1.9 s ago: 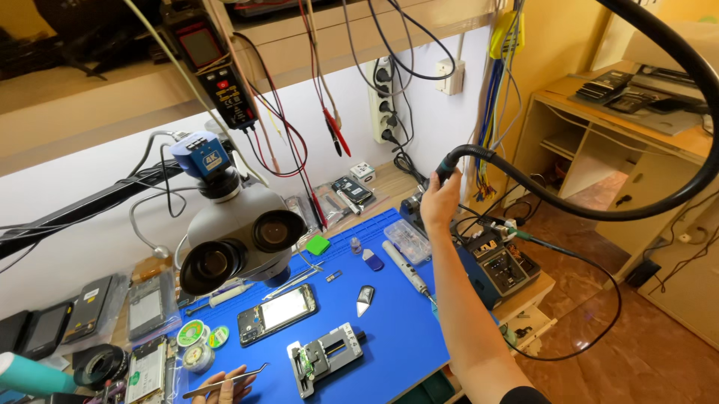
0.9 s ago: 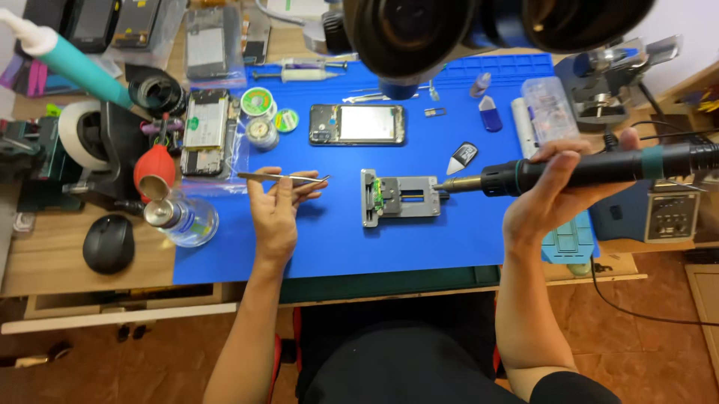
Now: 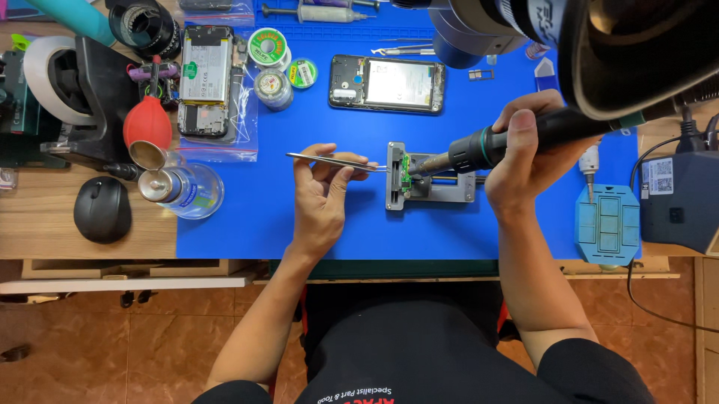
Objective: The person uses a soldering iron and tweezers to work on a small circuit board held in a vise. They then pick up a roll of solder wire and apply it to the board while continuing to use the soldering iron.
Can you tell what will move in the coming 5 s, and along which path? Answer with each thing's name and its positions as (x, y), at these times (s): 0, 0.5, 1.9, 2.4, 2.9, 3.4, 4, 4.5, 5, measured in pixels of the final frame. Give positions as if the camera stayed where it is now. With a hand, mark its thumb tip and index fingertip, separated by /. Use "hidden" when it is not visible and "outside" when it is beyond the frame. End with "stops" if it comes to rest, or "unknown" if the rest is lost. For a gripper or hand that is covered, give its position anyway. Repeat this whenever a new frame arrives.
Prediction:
black hot air gun with teal rings: (544, 132) (540, 134) (525, 130) (486, 148) (483, 148) (481, 152) (483, 149) (522, 138) (524, 133)
curved metal tweezers: (335, 162) (346, 164) (351, 161) (353, 162) stops
left hand: (348, 170)/(335, 149) (359, 173)/(350, 162) (363, 167)/(361, 157) (364, 168)/(366, 158) (364, 166)/(364, 154) (366, 167)/(365, 159) stops
right hand: (523, 111)/(560, 97) (521, 112)/(545, 95) (501, 102)/(486, 123) (499, 115)/(520, 86) (500, 115)/(501, 99) (495, 120)/(493, 105) (496, 119)/(488, 133) (497, 117)/(483, 137) (495, 112)/(487, 131)

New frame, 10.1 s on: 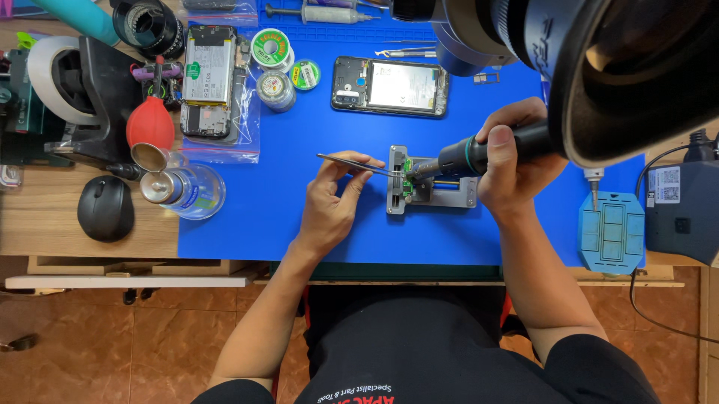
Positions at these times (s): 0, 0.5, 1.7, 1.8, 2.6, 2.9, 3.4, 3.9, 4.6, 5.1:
right hand: (494, 126)/(491, 132) (496, 124)/(488, 138) (494, 127)/(485, 142) (495, 127)/(485, 142) (494, 132)/(496, 127) (495, 131)/(496, 118) (490, 129)/(508, 91) (489, 131)/(501, 97) (495, 129)/(501, 113) (495, 131)/(497, 123)

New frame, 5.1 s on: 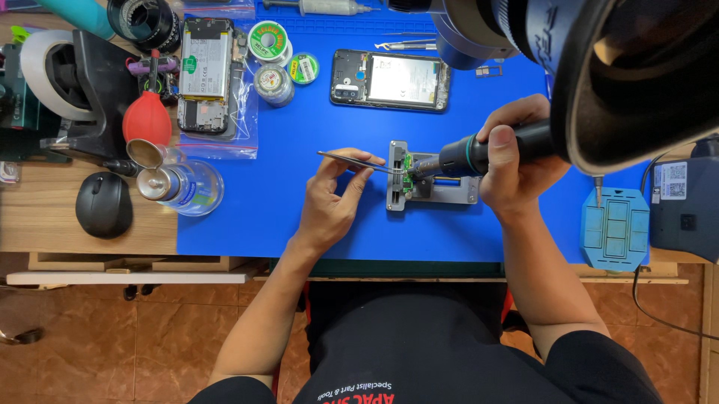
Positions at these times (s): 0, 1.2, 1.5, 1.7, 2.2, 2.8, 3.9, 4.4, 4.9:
curved metal tweezers: (359, 163) (361, 164) (361, 163) (359, 163) (357, 162) (358, 162) (357, 162) (353, 163) (352, 141)
left hand: (369, 169)/(369, 159) (370, 168)/(371, 160) (371, 168)/(370, 160) (370, 169)/(369, 159) (367, 168)/(367, 158) (368, 171)/(366, 159) (367, 172)/(366, 156) (362, 167)/(365, 158) (360, 149)/(363, 139)
right hand: (497, 126)/(499, 118) (498, 125)/(505, 101) (491, 124)/(501, 100) (491, 126)/(507, 92) (491, 128)/(556, 71) (489, 130)/(547, 97) (476, 127)/(527, 85) (479, 128)/(532, 91) (489, 125)/(541, 80)

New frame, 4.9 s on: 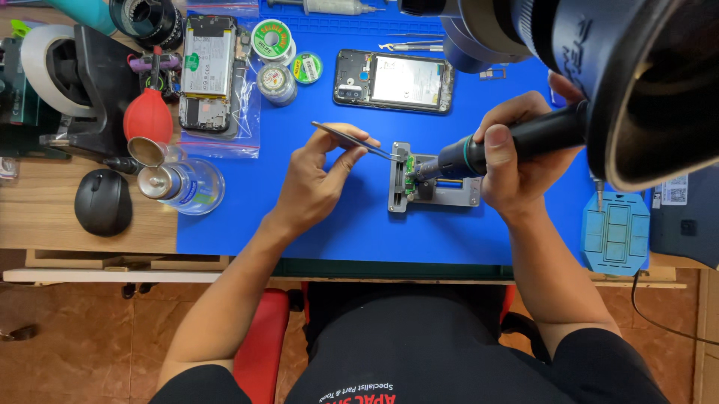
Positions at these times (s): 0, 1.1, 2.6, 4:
curved metal tweezers: (355, 141) (360, 159) stops
left hand: (362, 150)/(366, 139) (367, 168)/(369, 157) stops
right hand: (493, 128)/(546, 83) (490, 130)/(544, 87) (501, 128)/(552, 91) (474, 133)/(528, 93)

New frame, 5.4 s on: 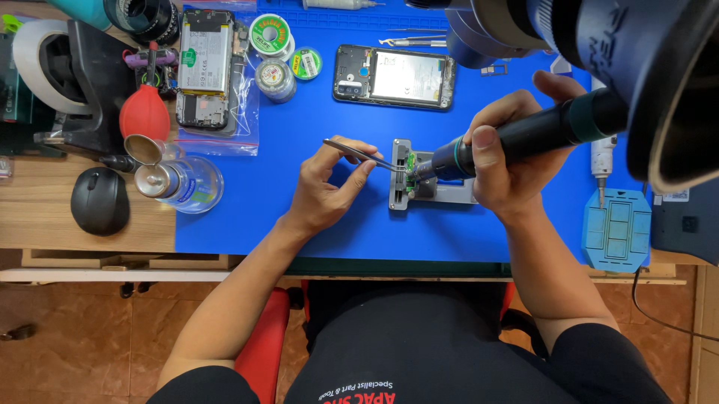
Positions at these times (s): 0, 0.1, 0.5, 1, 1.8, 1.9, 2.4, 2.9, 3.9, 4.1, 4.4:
right hand: (480, 127)/(534, 84) (479, 126)/(534, 83) (483, 127)/(539, 82) (488, 124)/(548, 84) (493, 127)/(552, 89) (490, 127)/(550, 85) (492, 119)/(547, 84) (496, 115)/(549, 74) (490, 124)/(546, 81) (489, 125)/(544, 82) (486, 130)/(542, 87)

